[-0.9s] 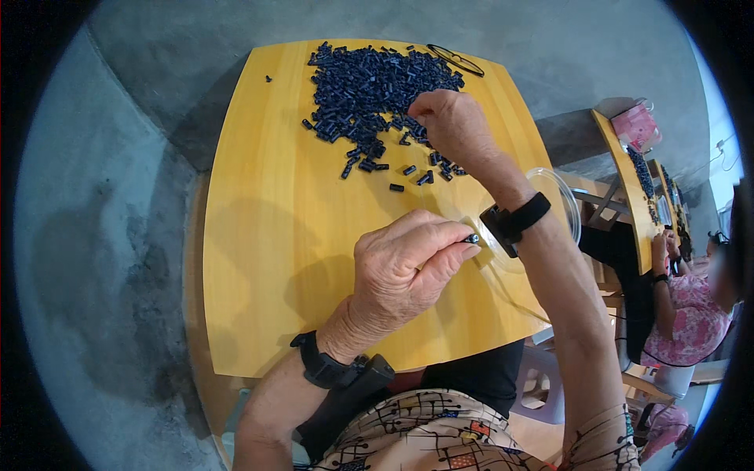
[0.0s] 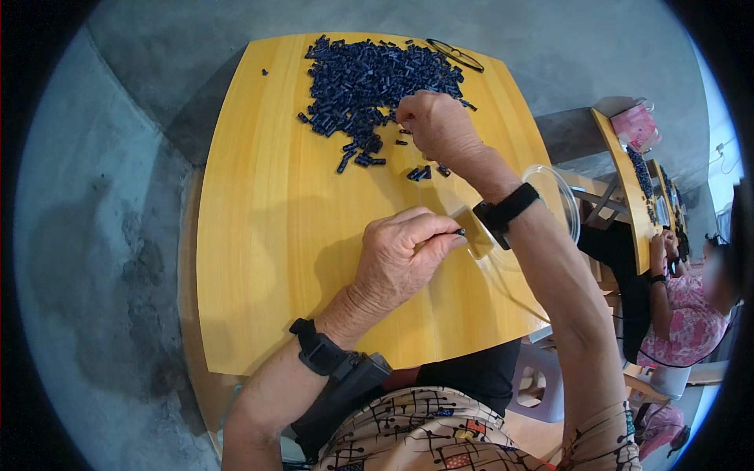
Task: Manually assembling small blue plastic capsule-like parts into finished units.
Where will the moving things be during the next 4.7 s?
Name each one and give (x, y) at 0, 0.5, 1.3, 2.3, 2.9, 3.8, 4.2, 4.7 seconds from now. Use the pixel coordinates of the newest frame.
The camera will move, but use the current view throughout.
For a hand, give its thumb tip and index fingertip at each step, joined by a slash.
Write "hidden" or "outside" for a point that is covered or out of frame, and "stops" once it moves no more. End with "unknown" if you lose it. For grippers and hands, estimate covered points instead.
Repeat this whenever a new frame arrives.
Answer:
dark blue capsule part with metal spring: (459, 232) (465, 244) (468, 275) (470, 280) (473, 274) (402, 184) (444, 228) (468, 268)
dark blue capsule shell: hidden hidden (503, 279) (484, 282) (483, 276) (393, 256) (482, 264) (474, 281)
tiny dark plastic insert: hidden hidden hidden hidden (468, 274) (394, 225) hidden hidden
left hand: (457, 240)/(451, 229) (461, 250)/(456, 240) (465, 282)/(465, 270) (461, 284)/(467, 275) (466, 277)/(471, 267) (399, 193)/(398, 175) (440, 234)/(441, 219) (462, 271)/(464, 259)
right hand: (407, 122)/(406, 121) (406, 129)/(411, 123) (515, 279)/(505, 271) (490, 285)/(484, 277) (491, 280)/(486, 273) (400, 251)/(387, 257) (490, 262)/(479, 263) (486, 275)/(480, 273)

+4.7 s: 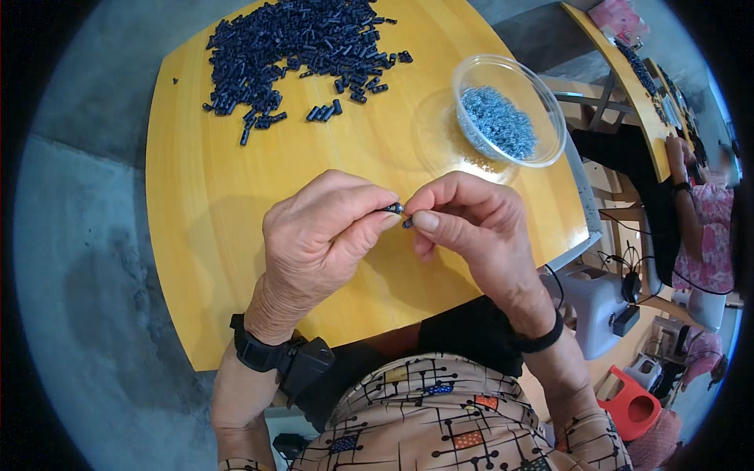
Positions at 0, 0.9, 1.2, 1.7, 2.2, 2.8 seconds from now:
dark blue capsule part with metal spring: (394, 208) (404, 231) (403, 230) stops
dark blue capsule shell: (408, 223) (410, 244) (408, 245) (419, 236) (422, 218) (418, 223)
left hand: (388, 213)/(383, 198) (400, 238)/(395, 222) (399, 237)/(395, 222) (397, 232)/(394, 215) stops
right hand: (422, 212)/(415, 210) (413, 231)/(410, 232) (411, 231)/(409, 232) (425, 221)/(415, 222) (435, 218)/(423, 203) (430, 225)/(423, 211)

